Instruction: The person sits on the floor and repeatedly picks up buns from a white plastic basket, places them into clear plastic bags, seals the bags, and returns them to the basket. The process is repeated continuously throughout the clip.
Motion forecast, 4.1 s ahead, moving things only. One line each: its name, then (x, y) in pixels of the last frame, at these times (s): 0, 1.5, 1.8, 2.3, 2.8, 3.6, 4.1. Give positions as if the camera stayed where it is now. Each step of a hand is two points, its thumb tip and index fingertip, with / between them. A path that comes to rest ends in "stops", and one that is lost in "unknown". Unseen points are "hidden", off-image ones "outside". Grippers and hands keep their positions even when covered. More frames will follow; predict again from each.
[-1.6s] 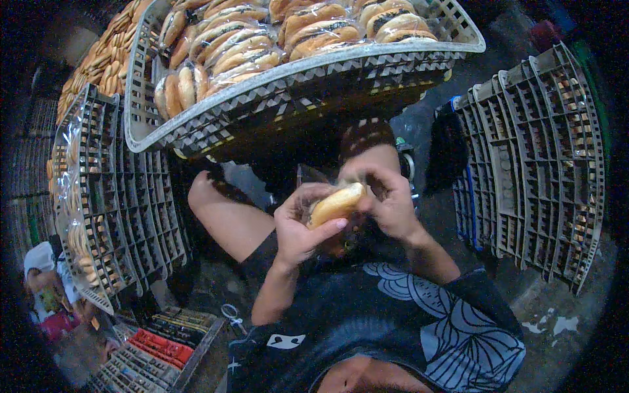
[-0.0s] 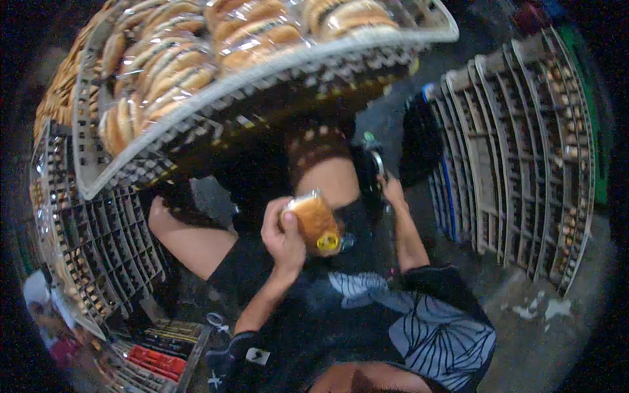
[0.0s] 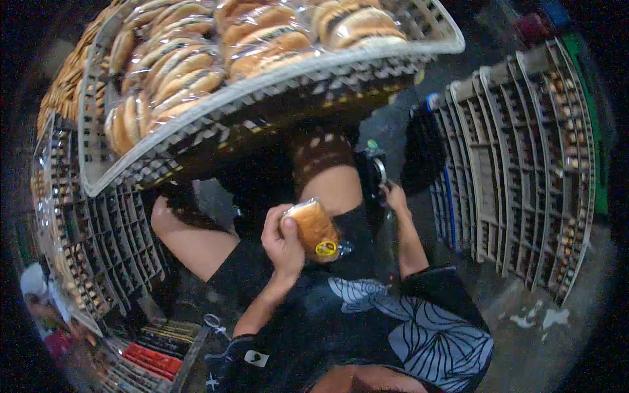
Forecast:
filled bun in clear bag: (314, 230) outside (244, 7) (241, 14) stops
filled bun in clear bag: hidden hidden outside outside (279, 230) (267, 276) (279, 261)
left hand: (288, 215)/(290, 208) outside (280, 18)/outside outside (296, 263)/(279, 193) (257, 234)/(262, 224) (258, 230)/(248, 220)
right hand: (380, 182)/(385, 183) outside outside outside (322, 200)/(321, 196) (278, 240)/(270, 224) (263, 228)/(262, 219)

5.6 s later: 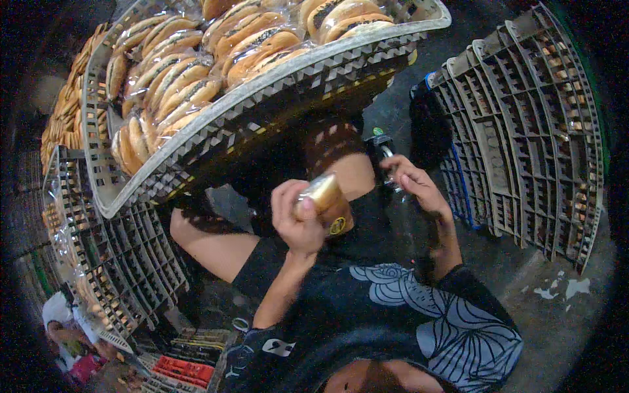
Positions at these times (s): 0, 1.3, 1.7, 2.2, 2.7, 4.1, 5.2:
filled bun in clear bag: (326, 204) outside outside stops
filled bun in clear bag: hidden outside (296, 162) (312, 258) (314, 269) (351, 222) (292, 194)
left hand: (308, 196)/(304, 185) outside (255, 234)/(245, 147) (285, 260)/(301, 196) (309, 239)/(305, 229) (313, 210)/(317, 199) (274, 206)/(273, 184)
right hand: (400, 179)/(386, 173) outside (343, 210)/(337, 147) (351, 204)/(345, 216) (316, 231)/(309, 213) (393, 164)/(405, 159) (289, 145)/(277, 153)

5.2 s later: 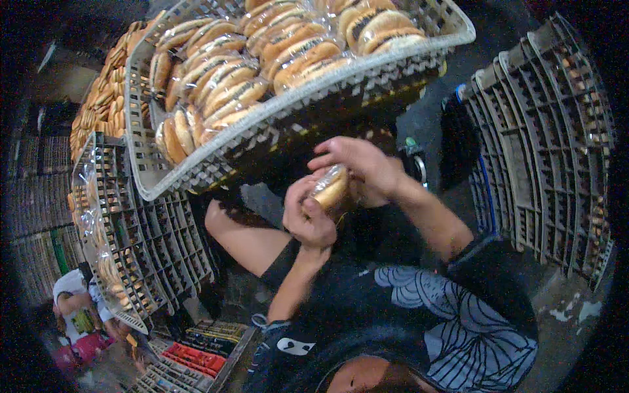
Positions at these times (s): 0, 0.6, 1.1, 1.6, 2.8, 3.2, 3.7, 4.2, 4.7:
filled bun in clear bag: (331, 190) outside outside stops
filled bun in clear bag: (366, 18) (378, 2) (354, 16) (370, 212) (354, 258) (351, 259) (378, 222) (368, 199) (363, 188)
left hand: (314, 200)/(313, 182) outside (327, 62)/(324, 10) (339, 247)/(316, 191) (335, 239)/(329, 231) (340, 247)/(345, 245) (360, 212)/(359, 202) (364, 200)/(355, 186) (354, 196)/(346, 172)
right hand: (330, 147)/(317, 155) (334, 15)/(361, 11) (402, 25)/(361, 16) (391, 197)/(387, 204) (344, 236)/(342, 229) (359, 260)/(358, 242) (422, 177)/(425, 177) (438, 186)/(421, 194) (358, 156)/(346, 150)

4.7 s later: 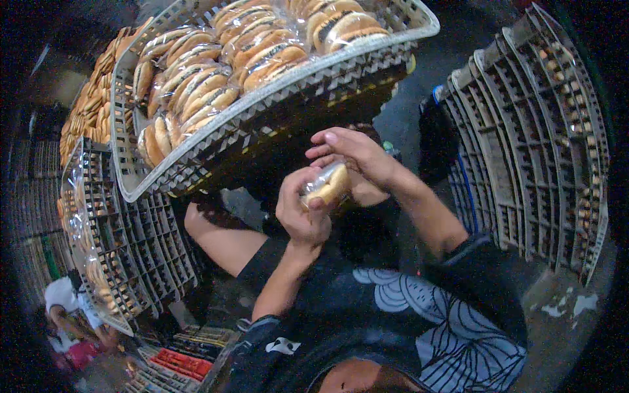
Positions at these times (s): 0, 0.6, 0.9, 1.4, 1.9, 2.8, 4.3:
white plastic basket: (251, 74) (251, 74) (243, 47) (247, 64) stops
filled bun in clear bag: (326, 187) outside outside outside outside hidden hidden
filled bun in clear bag: (351, 29) (364, 27) (341, 37) (360, 18) (335, 215) (305, 246) (352, 198)
left hand: (312, 193)/(309, 171) (244, 15)/(210, 7) (174, 104)/(175, 114) (204, 104)/(207, 99) (332, 250)/(311, 184) (297, 212)/(299, 212) (344, 185)/(340, 182)
right hand: (321, 155)/(312, 152) (379, 24)/(366, 5) (378, 49)/(362, 33) (396, 36)/(395, 2) (368, 197)/(362, 190) (306, 210)/(304, 206) (405, 155)/(429, 153)

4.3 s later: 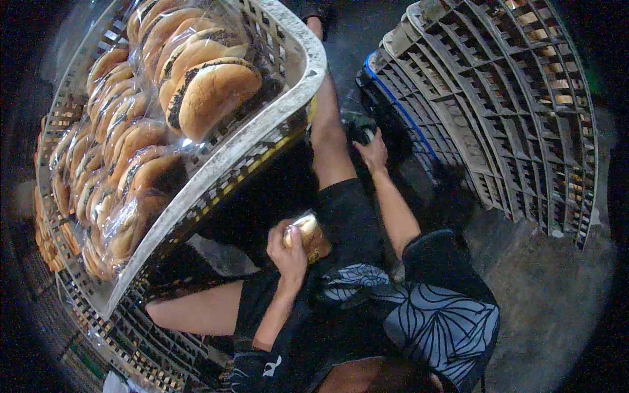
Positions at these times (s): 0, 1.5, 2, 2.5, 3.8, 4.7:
filled bun in clear bag: (308, 238) (281, 238) (311, 255) (172, 27) (104, 66) (104, 66)
filled bun in clear bag: (216, 96) (216, 96) (216, 96) (216, 96) (186, 60) (101, 94)
left hand: (294, 226)/(290, 222) (258, 267)/(258, 256) (294, 310)/(283, 294) (117, 146)/(105, 119) (194, 299)/(173, 275) (250, 318)/(245, 305)
right hand: (354, 142)/(381, 129) (320, 316)/(315, 304) (287, 254)/(273, 228) (322, 139)/(321, 66) (182, 54)/outside (155, 89)/(155, 29)

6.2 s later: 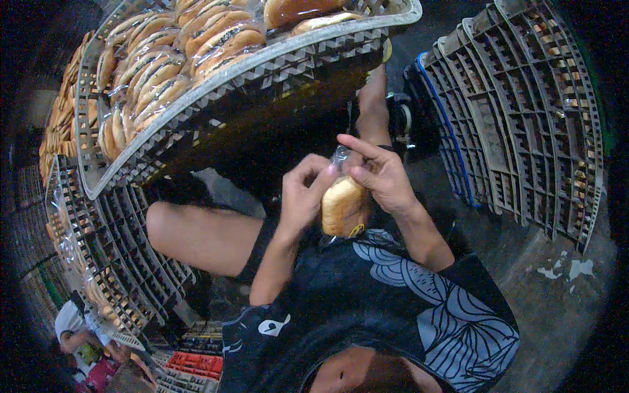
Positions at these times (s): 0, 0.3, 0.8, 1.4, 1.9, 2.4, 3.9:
filled bun in clear bag: (345, 207) (358, 218) (349, 221) (353, 182) (353, 183) (326, 97) hidden
filled bun in clear bag: (300, 9) (300, 9) (300, 9) (300, 9) (300, 9) (300, 9) (342, 210)
left hand: (336, 171)/(332, 169) (335, 182)/(332, 172) (349, 195)/(351, 197) (334, 162)/(337, 160) (359, 185)/(348, 167) (294, 103)/(300, 79) (329, 201)/(333, 152)
right hand: (349, 166)/(346, 161) (342, 167)/(343, 165) (361, 203)/(362, 188) (405, 160)/(407, 164) (364, 167)/(356, 154) (343, 123)/(342, 95) (392, 168)/(373, 173)

